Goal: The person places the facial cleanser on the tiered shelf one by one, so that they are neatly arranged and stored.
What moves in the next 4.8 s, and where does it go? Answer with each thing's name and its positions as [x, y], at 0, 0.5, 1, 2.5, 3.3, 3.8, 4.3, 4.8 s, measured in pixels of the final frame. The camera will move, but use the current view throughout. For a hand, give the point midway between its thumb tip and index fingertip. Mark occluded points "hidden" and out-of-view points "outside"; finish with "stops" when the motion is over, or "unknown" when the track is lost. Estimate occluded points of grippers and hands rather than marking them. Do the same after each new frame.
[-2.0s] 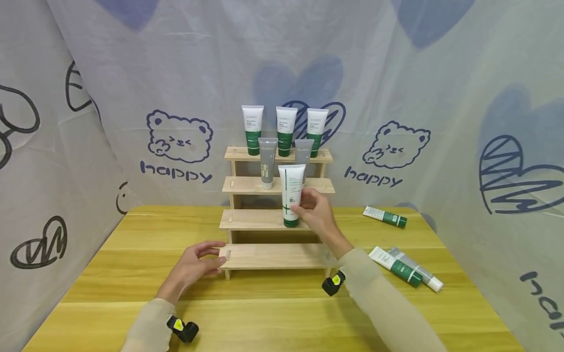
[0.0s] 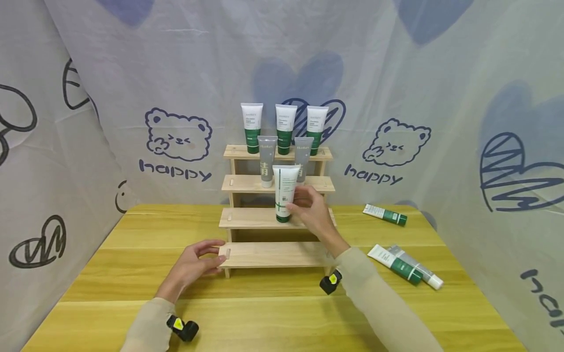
white and green cleanser tube: [395, 264] [395, 264] [395, 264] [395, 263] [392, 265] [389, 264] [379, 249] [362, 233]
right hand: [288, 195] [325, 199] [362, 226] [392, 254] [387, 261] [384, 261] [374, 248] [359, 232]

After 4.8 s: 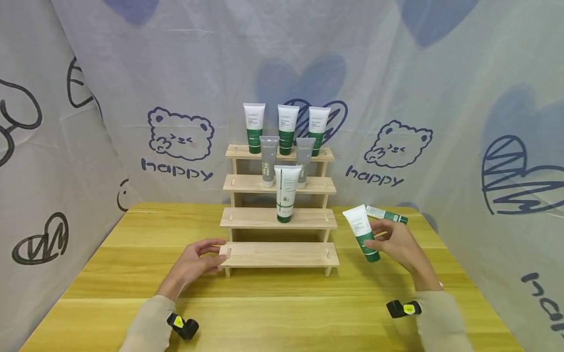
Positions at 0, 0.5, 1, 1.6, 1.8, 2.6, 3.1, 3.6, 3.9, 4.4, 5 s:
white and green cleanser tube: [363, 234] [343, 225] [324, 225] [297, 227] [284, 230] [255, 234] [246, 236] stops
right hand: [360, 233] [340, 224] [322, 223] [296, 226] [284, 229] [257, 232] [248, 235] [247, 236] stops

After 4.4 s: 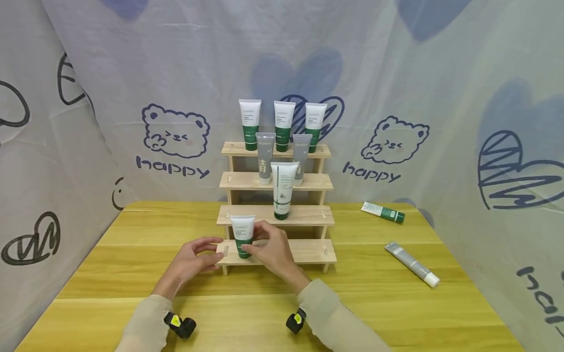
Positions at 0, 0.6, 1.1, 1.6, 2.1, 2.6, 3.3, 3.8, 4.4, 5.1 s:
gray cleanser tube with white cap: [412, 264] [412, 264] [412, 264] [412, 264] [412, 264] [412, 264] [411, 263] [412, 260] [406, 252] [380, 233]
right hand: [245, 236] [248, 237] [294, 225] [347, 226] [384, 237] [399, 249] [400, 254] [400, 251] [395, 242] [373, 225]

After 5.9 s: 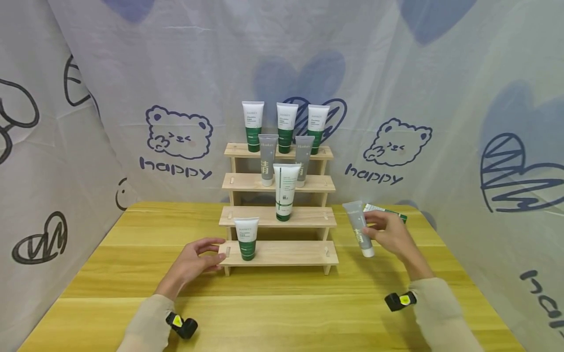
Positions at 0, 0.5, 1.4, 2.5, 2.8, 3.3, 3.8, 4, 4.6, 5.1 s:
gray cleanser tube with white cap: [360, 228] [350, 228] [322, 228] [300, 230] [295, 232] [291, 232] [288, 233] [286, 233] stops
right hand: [355, 221] [346, 220] [320, 220] [300, 222] [295, 224] [291, 225] [289, 226] [287, 227] stops

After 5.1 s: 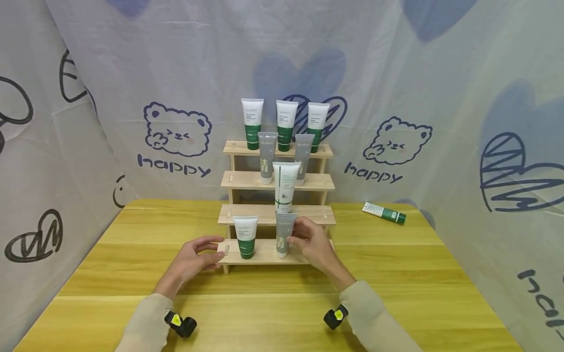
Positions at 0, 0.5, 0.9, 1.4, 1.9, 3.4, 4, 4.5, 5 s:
white and green cleanser tube: [384, 213] [384, 213] [384, 213] [384, 213] [383, 213] [377, 220] [372, 219] [364, 215] [361, 214]
right hand: [285, 228] [301, 225] [347, 211] [376, 211] [382, 218] [375, 222] [369, 219] [362, 216] [356, 216]

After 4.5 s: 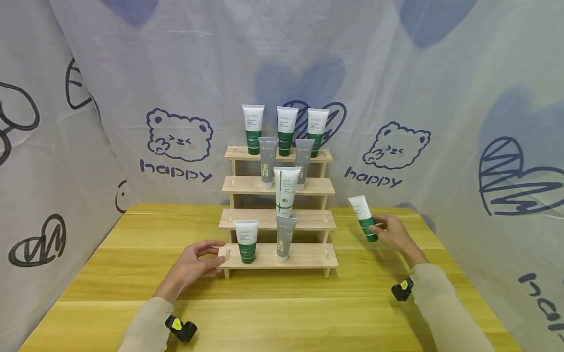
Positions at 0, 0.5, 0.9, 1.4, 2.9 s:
white and green cleanser tube: [364, 218] [360, 217] [356, 217] [347, 222] [318, 240]
right hand: [362, 220] [357, 219] [354, 219] [344, 225] [316, 237]

